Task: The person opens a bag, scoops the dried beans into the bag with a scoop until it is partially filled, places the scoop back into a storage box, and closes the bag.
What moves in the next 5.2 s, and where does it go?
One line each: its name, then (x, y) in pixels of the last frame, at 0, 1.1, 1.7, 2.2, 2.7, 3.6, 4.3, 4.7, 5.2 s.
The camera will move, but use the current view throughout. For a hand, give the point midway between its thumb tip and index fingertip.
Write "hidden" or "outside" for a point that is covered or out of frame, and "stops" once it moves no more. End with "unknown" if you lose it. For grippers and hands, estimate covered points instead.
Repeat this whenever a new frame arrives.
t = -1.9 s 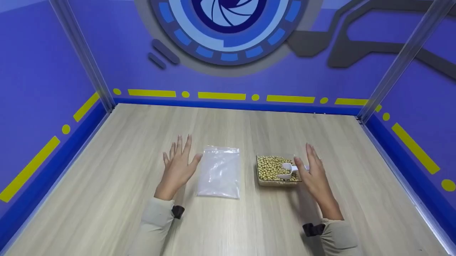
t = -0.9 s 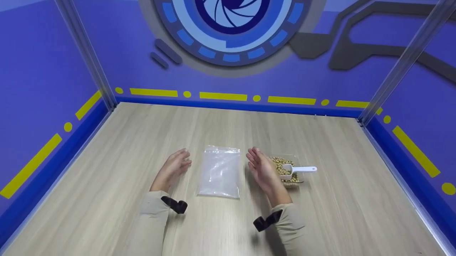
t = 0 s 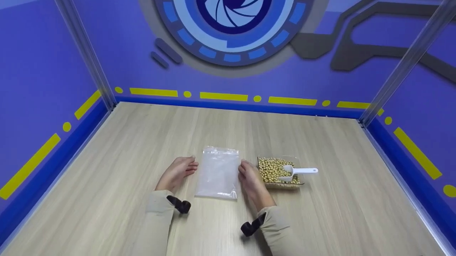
clear plastic zip bag: (217, 173) (213, 177) (213, 177) (214, 175) (219, 176) (224, 179) (225, 180) (227, 183) (228, 186)
left hand: (197, 162) (203, 167) (203, 163) (207, 157) (216, 155) (227, 155) (231, 158) (231, 154) (242, 172)
right hand: (245, 165) (235, 170) (235, 171) (237, 172) (242, 180) (254, 178) stops

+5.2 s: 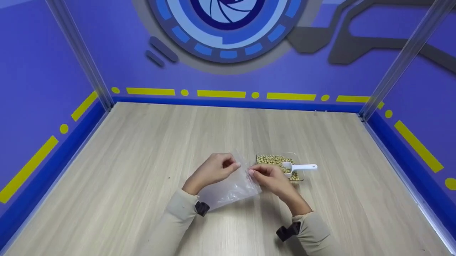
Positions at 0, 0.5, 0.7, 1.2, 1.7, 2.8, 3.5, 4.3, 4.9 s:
left hand: (240, 170) (241, 174) (241, 174) (241, 172) (239, 174) (236, 175) (234, 177) (233, 178) (232, 181)

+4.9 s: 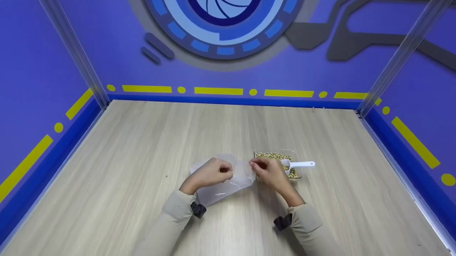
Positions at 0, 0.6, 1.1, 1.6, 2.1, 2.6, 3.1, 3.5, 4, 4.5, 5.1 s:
clear plastic zip bag: (225, 184) (227, 182) (229, 172) (228, 176) (228, 178) (226, 181) (223, 183) (219, 184) (216, 184) stops
left hand: (230, 178) (228, 181) (223, 180) (228, 172) (230, 162) (233, 166) (234, 169) (232, 169) (229, 169) (228, 169) (226, 170)
right hand: (253, 166) (255, 164) (256, 164) (253, 168) (250, 171) (248, 170) (248, 167) (253, 163) (275, 157) (293, 163) (295, 170)

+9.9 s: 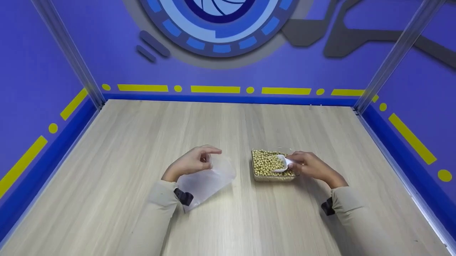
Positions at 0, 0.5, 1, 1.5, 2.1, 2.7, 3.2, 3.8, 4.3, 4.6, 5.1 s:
white plastic scoop: (282, 163) (280, 163) (279, 163) (278, 162) (277, 162) (277, 161) (278, 159) (277, 155) (271, 154) (265, 155) (256, 156)
right hand: (288, 165) (289, 165) (290, 165) (291, 165) (291, 164) (291, 164) (292, 163) (290, 158) (284, 158) (279, 158) (269, 158)

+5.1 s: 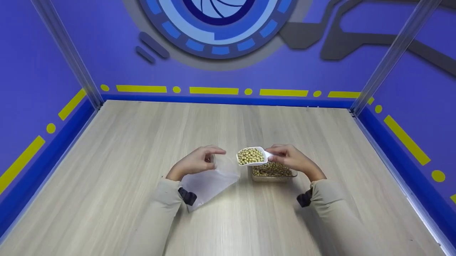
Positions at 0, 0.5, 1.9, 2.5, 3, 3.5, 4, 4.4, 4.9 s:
white plastic scoop: (254, 156) (246, 158) stops
right hand: (267, 158) (260, 160) (259, 158) stops

